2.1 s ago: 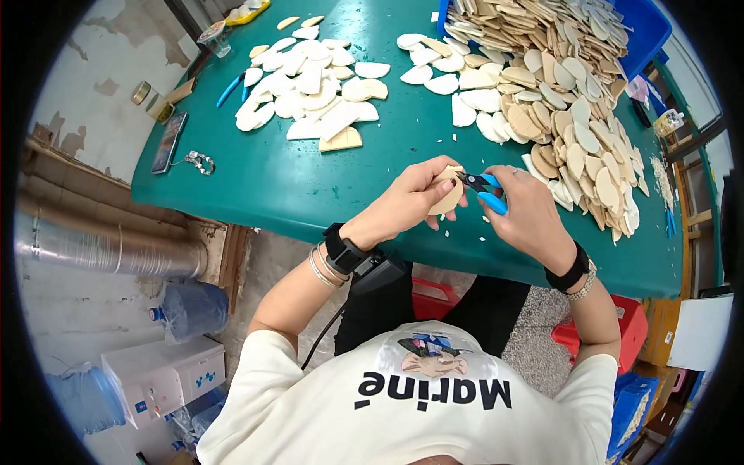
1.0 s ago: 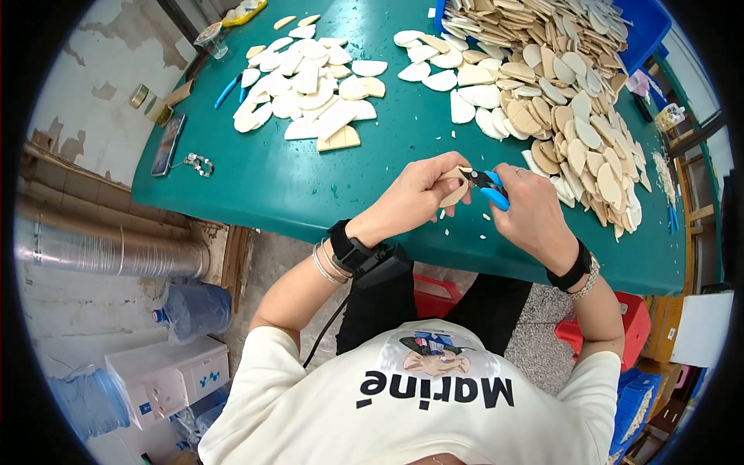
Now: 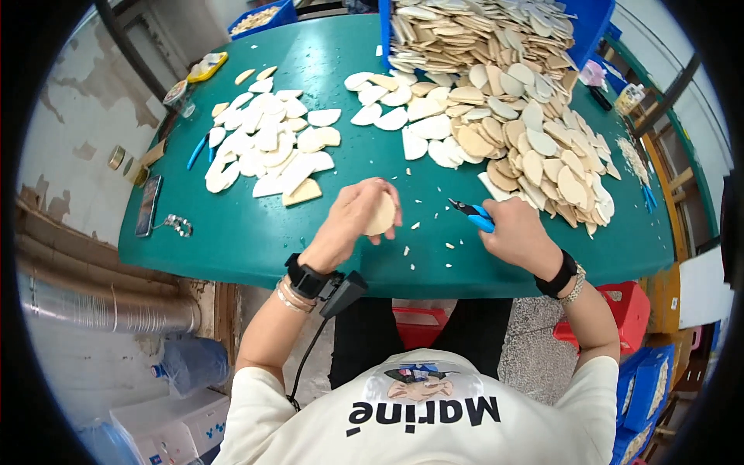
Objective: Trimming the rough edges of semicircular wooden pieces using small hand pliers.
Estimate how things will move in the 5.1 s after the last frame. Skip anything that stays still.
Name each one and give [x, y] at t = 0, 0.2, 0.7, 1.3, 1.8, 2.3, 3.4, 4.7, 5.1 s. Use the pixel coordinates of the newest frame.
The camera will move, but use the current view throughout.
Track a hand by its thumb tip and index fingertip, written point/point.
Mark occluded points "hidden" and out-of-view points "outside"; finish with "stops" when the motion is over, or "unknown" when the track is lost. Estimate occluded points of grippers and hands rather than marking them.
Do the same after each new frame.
blue-handled cutting pliers: [473, 214] [482, 210] [518, 180] [480, 221] [460, 213] [460, 213] [469, 200] [438, 204] [432, 206]
tan semicircular wooden piece: [380, 214] [342, 198] hidden hidden hidden hidden hidden hidden hidden
cream semicircular wooden piece: hidden hidden [534, 163] [427, 204] [425, 222] [426, 221] [417, 214] [399, 219] [398, 219]
left hand: [381, 178]/[396, 206] [332, 161]/[356, 184] [269, 157]/[298, 150] [418, 183]/[437, 184] [436, 218]/[442, 203] [438, 219]/[444, 205] [429, 208]/[435, 204] [411, 212]/[419, 203] [412, 215]/[418, 205]
right hand: [488, 225]/[495, 224] [495, 223]/[503, 222] [531, 192]/[538, 172] [469, 229]/[477, 216] [469, 225]/[471, 206] [468, 225]/[476, 213] [474, 213]/[479, 216] [447, 218]/[449, 205] [443, 218]/[445, 205]

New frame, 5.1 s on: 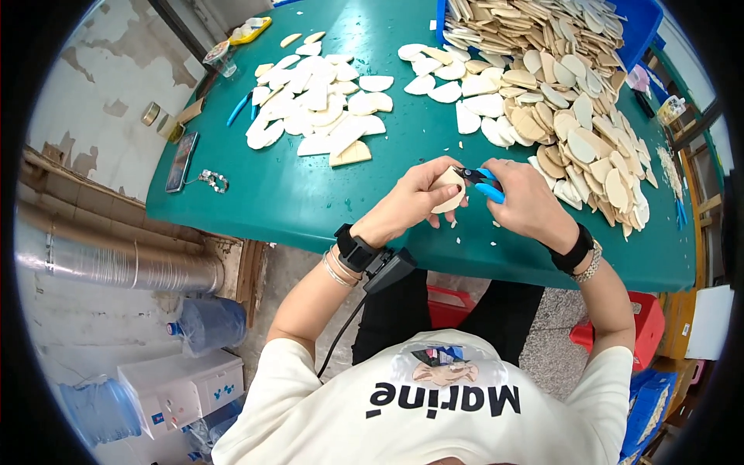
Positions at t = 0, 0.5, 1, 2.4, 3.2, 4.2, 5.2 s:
blue-handled cutting pliers: [482, 183] [488, 186] [489, 188] [571, 252] [581, 302] [566, 327] [490, 255]
off-white semicircular wooden piece: hidden hidden hidden hidden hidden [563, 171] [451, 257]
left hand: [463, 187]/[469, 179] [466, 190]/[474, 184] [463, 190]/[473, 182] [214, 184]/[322, 179] outside [570, 192]/[564, 186] [460, 249]/[470, 244]
right hand: [492, 196]/[495, 183] [497, 198]/[503, 183] [501, 197]/[509, 189] [566, 253]/[570, 246] [576, 305]/[585, 294] [557, 334]/[567, 312] [499, 271]/[498, 243]

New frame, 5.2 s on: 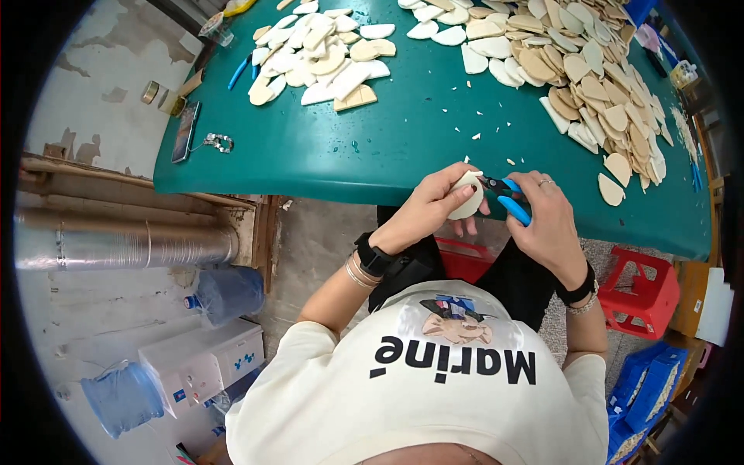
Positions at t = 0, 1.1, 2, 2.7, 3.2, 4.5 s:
blue-handled cutting pliers: [507, 194] [489, 158] [487, 142] [469, 131] [478, 136] [477, 146]
off-white semicircular wooden piece: [466, 195] [451, 166] [449, 157] stops
left hand: [475, 185]/[485, 182] [457, 154]/[469, 149] [455, 149]/[462, 153] [448, 144]/[460, 148] [445, 135]/[457, 138] [445, 144]/[459, 139]
right hand: [517, 211]/[515, 181] [495, 172]/[491, 145] [482, 155]/[489, 157] [454, 142]/[464, 155] [484, 145]/[482, 128] [490, 156]/[480, 129]

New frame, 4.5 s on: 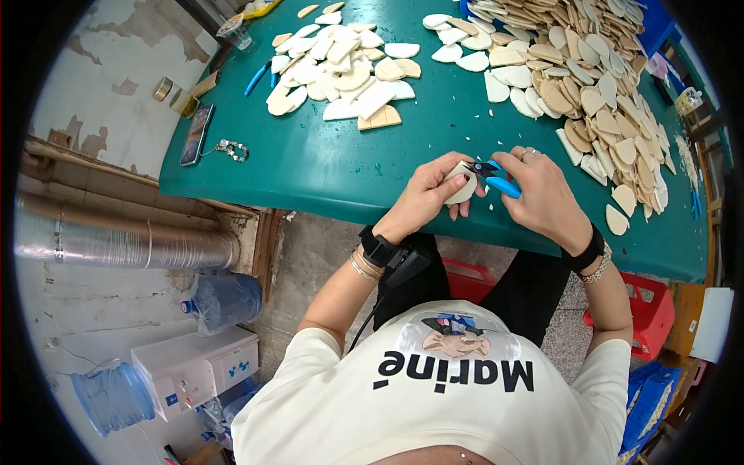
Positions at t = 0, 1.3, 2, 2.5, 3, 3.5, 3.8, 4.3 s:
blue-handled cutting pliers: [495, 177] [545, 196] [601, 221] [536, 257] [529, 194] [527, 191] [525, 192] [519, 189]
off-white semicircular wooden piece: [459, 184] [443, 181] [372, 70] stops
pale beige semicircular wooden piece: [616, 220] [616, 220] [620, 204] [522, 219] [494, 195] [489, 194] [489, 195] [482, 195]
left hand: [466, 174]/[479, 169] [452, 146]/[459, 171] [483, 150]/[486, 159] [520, 200]/[530, 214] [501, 188]/[505, 170] [497, 191]/[503, 171] [494, 192]/[503, 172] [491, 190]/[496, 171]
right hand: [508, 188]/[499, 161] [546, 203]/[546, 192] [610, 235]/[617, 218] [550, 236]/[552, 213] [537, 208]/[536, 181] [536, 201]/[535, 181] [533, 200]/[534, 185] [530, 199]/[533, 197]

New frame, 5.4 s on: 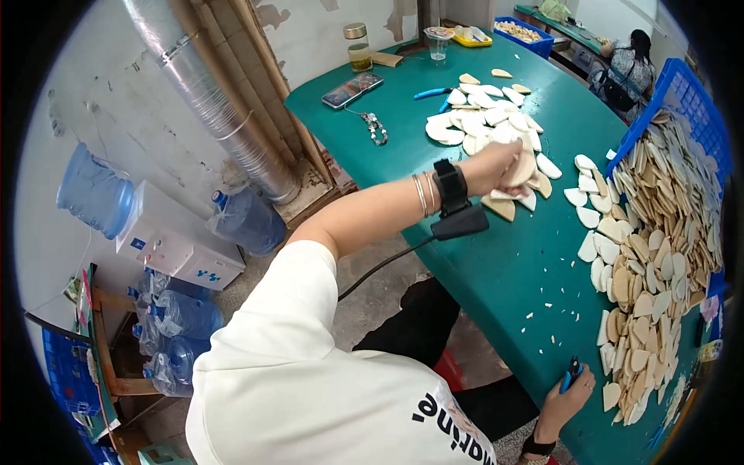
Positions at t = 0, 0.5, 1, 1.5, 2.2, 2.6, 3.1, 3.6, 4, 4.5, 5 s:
blue-handled cutting pliers: [572, 373] [576, 384] [570, 380] [565, 376] [566, 393] hidden hidden hidden hidden hidden hidden
pale beige semicircular wooden piece: [522, 170] [549, 130] stops
left hand: [523, 148]/[530, 165] [294, 231]/[341, 318] [382, 196]/[375, 301] [454, 213]/[436, 226] [417, 304]/[416, 300] [430, 305]/[429, 302] unknown
right hand: [567, 380]/[583, 366] [577, 378]/[591, 368] [571, 373]/[581, 359] [563, 382]/[580, 371] [568, 390]/[582, 377] [566, 404]/[577, 397] [565, 410]/[578, 402] [566, 412]/[578, 400] [569, 409]/[576, 401] stops

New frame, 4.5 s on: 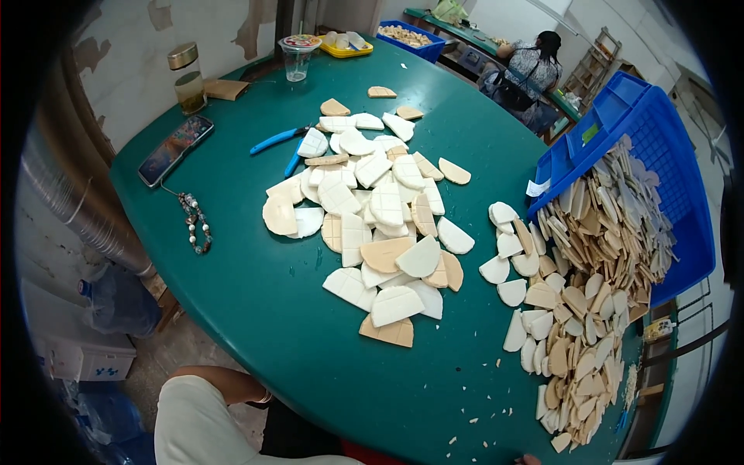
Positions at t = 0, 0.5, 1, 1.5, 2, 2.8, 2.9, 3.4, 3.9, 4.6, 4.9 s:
blue-handled cutting pliers: hidden hidden hidden [497, 455] [496, 446] [499, 438] [495, 435] [503, 452] [498, 456] stops
right hand: [520, 464]/[527, 456] [521, 463]/[528, 455] outside/[526, 458] [494, 455]/[513, 442] [497, 447]/[517, 441] [494, 440]/[519, 437] [489, 438]/[515, 434] [504, 453]/[519, 444] [496, 456]/[515, 447] stops

